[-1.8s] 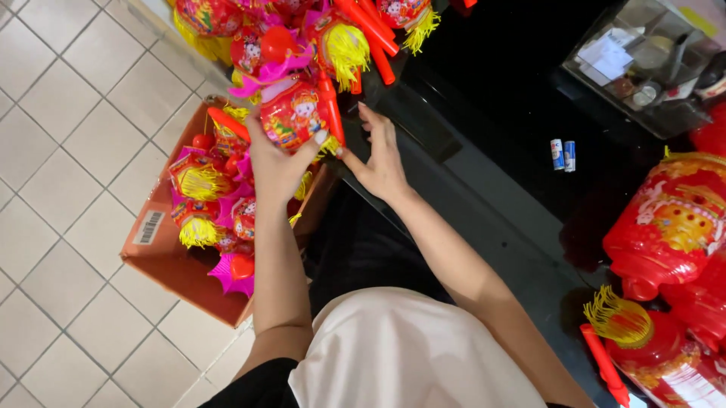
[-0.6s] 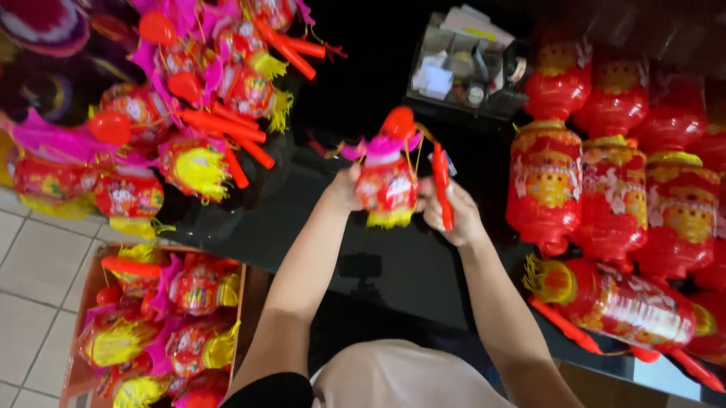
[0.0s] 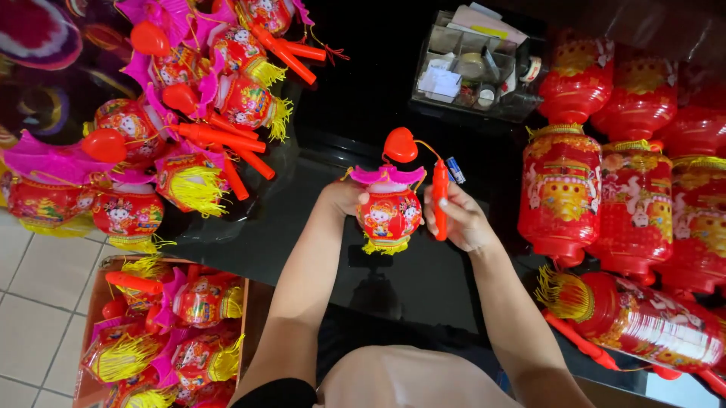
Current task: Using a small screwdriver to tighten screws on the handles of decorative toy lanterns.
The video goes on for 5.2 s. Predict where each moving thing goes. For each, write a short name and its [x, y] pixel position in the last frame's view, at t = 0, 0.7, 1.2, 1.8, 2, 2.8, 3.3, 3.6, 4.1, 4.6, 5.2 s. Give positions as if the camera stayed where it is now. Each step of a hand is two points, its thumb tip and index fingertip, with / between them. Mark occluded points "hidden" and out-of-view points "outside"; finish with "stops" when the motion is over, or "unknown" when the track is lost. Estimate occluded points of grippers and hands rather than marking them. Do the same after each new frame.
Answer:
small red toy lantern with pink top and yellow tassel: [390, 212] [395, 210] [391, 206] [392, 205] [396, 208] [395, 202] [392, 195] [391, 196] [394, 198] [394, 197] [394, 202]
red plastic lantern handle: [440, 199] [453, 190] [448, 198] [456, 205] [456, 203] [445, 203] [438, 202] [437, 203] [436, 205] [437, 203] [438, 209]
left hand: [376, 197]/[405, 172] [385, 195]/[411, 186] [380, 189]/[404, 181] [380, 188]/[401, 180] [380, 195]/[411, 184] [384, 200]/[406, 184] [382, 177]/[408, 172] [378, 184]/[403, 176] [381, 187]/[405, 175] [383, 183]/[405, 175] [380, 188]/[403, 180]
right hand: [442, 201]/[429, 187] [463, 180]/[438, 187] [455, 183]/[434, 190] [464, 182]/[442, 202] [466, 181]/[439, 202] [450, 185]/[429, 192] [443, 188]/[424, 193] [441, 187]/[424, 195] [438, 191]/[427, 197] [438, 189]/[427, 195] [437, 193]/[430, 200]

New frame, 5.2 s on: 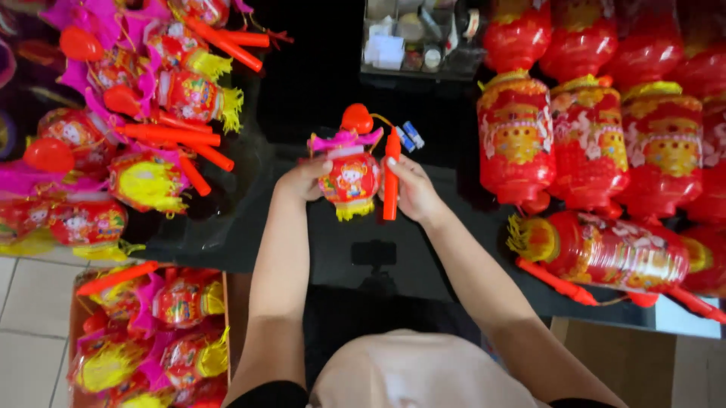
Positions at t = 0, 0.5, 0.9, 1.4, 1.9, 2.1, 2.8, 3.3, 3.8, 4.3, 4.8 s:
small red toy lantern with pink top and yellow tassel: [351, 177] [351, 183] [354, 181] [354, 208] [361, 236] [362, 237] [363, 358] [354, 278] [301, 210] [249, 170] [249, 170]
red plastic lantern handle: [391, 176] [392, 179] [401, 165] [399, 176] [408, 188] [412, 192] [437, 243] [421, 191] [405, 170] [410, 163] [396, 153]
left hand: [332, 163]/[357, 154] [330, 165]/[355, 151] [334, 147]/[359, 153] [354, 180]/[366, 169] [378, 191]/[384, 188] [390, 226]/[379, 182] [381, 253]/[397, 270] [382, 257]/[367, 205] [302, 195]/[257, 158] [398, 142]/[414, 132] [389, 142]/[390, 131]
right hand: [387, 160]/[382, 168] [388, 166]/[382, 171] [400, 155]/[386, 156] [398, 163]/[384, 161] [410, 178]/[400, 166] [408, 188]/[403, 171] [433, 261]/[428, 262] [423, 203]/[421, 179] [403, 165]/[395, 156] [414, 161]/[404, 168] [397, 165]/[396, 154]

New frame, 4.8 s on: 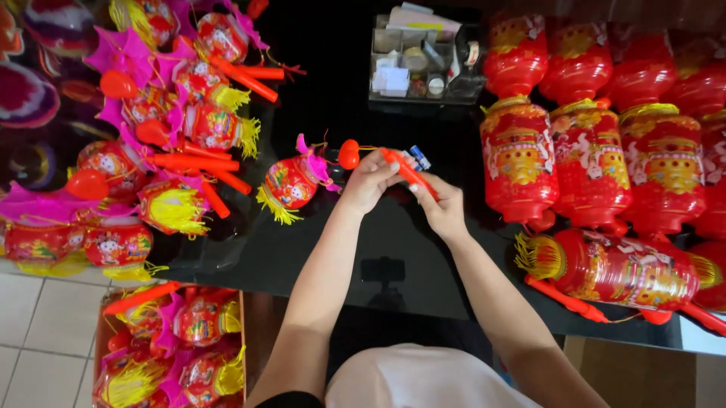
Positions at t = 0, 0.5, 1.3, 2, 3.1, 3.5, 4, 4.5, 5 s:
red plastic lantern handle: [408, 173] [403, 172] [409, 169] [406, 167] [421, 167] [410, 171] [382, 171] [389, 183] [393, 197]
left hand: [401, 163]/[402, 153] [389, 158]/[391, 148] [389, 153]/[391, 150] [391, 152]/[391, 150] [381, 145]/[378, 147] [402, 156]/[387, 153] [379, 145]/[368, 153] [397, 160]/[375, 166] [407, 181]/[384, 176]
right hand: [410, 185]/[408, 175] [420, 180]/[413, 195] [410, 190]/[431, 164] [437, 173]/[423, 173] [428, 173]/[437, 167] [415, 183]/[425, 175] [401, 166]/[406, 147] [415, 157]/[417, 148] [430, 153]/[436, 143]

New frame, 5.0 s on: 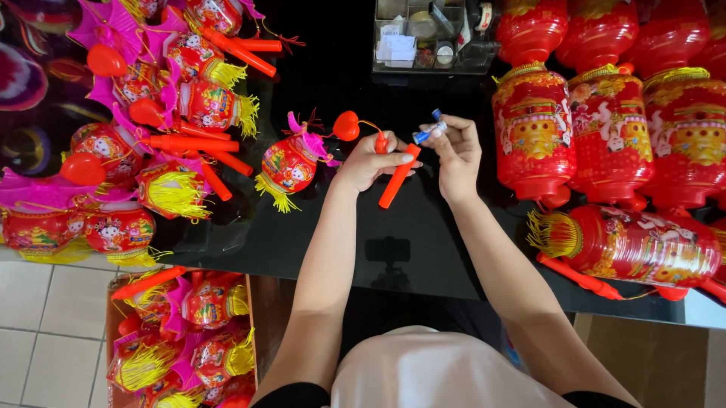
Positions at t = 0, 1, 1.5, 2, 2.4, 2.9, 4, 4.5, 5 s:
red plastic lantern handle: [398, 177] [397, 172] [393, 170] [395, 165] [394, 167] [393, 170] [394, 143] [402, 142] [404, 144]
blue and white battery: [439, 117] [439, 117] [440, 114] [434, 126] [430, 130] [419, 146] hidden hidden hidden
left hand: [413, 159]/[389, 155] [410, 156]/[383, 152] [394, 164]/[372, 156] [401, 155]/[377, 152] [406, 152]/[384, 152] [409, 157]/[388, 154] [370, 114]/[368, 112] [381, 122]/[380, 107] [386, 127]/[384, 110]
right hand: [437, 129]/[443, 118] [434, 128]/[443, 107] [434, 132]/[448, 113] [436, 136]/[440, 130] [446, 125]/[450, 119] [424, 142]/[427, 138] [395, 154]/[393, 132] [402, 149]/[403, 133] [401, 153]/[404, 140]

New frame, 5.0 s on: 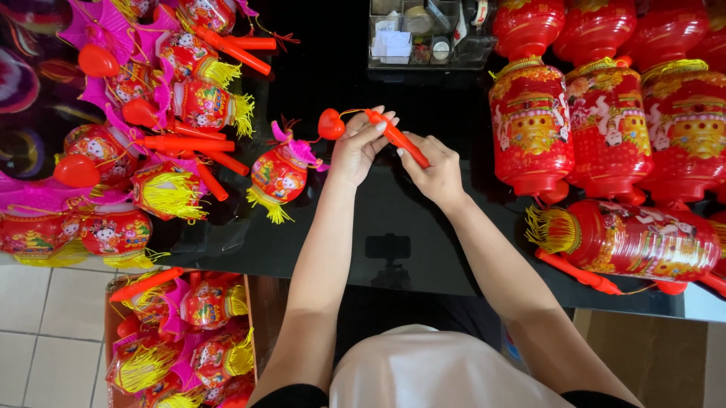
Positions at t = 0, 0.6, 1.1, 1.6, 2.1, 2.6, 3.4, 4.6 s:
red plastic lantern handle: [403, 142] [399, 139] [398, 137] [407, 142] [410, 143] [410, 145] [416, 151] [410, 152]
left hand: [384, 125]/[381, 107] [389, 126]/[391, 108] [389, 125]/[388, 109] [391, 126]/[391, 112] [400, 132]/[395, 117] [406, 137]/[398, 123] [406, 140]/[404, 123] [397, 143]/[395, 128]
right hand: [399, 151]/[402, 137] [405, 148]/[401, 144] [404, 147]/[398, 139] [402, 155]/[412, 140] [409, 155]/[414, 145] [412, 152]/[415, 147] [417, 145]/[410, 149] [411, 151]/[406, 150]

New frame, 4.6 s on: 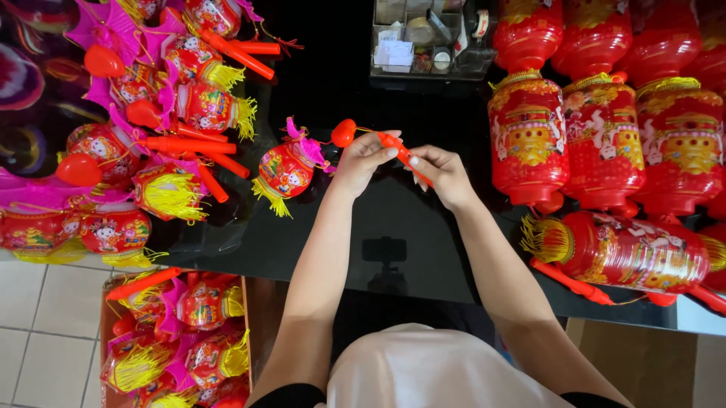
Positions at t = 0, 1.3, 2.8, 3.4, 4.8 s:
small red toy lantern with pink top and yellow tassel: [286, 170] [286, 170] [357, 147] [366, 157] [388, 199]
red plastic lantern handle: [408, 160] [412, 165] [423, 141] [441, 153] [432, 197]
left hand: [396, 151]/[394, 136] [396, 140]/[404, 125] [331, 150]/[335, 126] [349, 146]/[359, 139] [367, 224]/[395, 180]
right hand: [410, 158]/[405, 157] [415, 152]/[401, 154] [434, 132]/[422, 163] [447, 142]/[429, 164] [434, 177]/[422, 186]

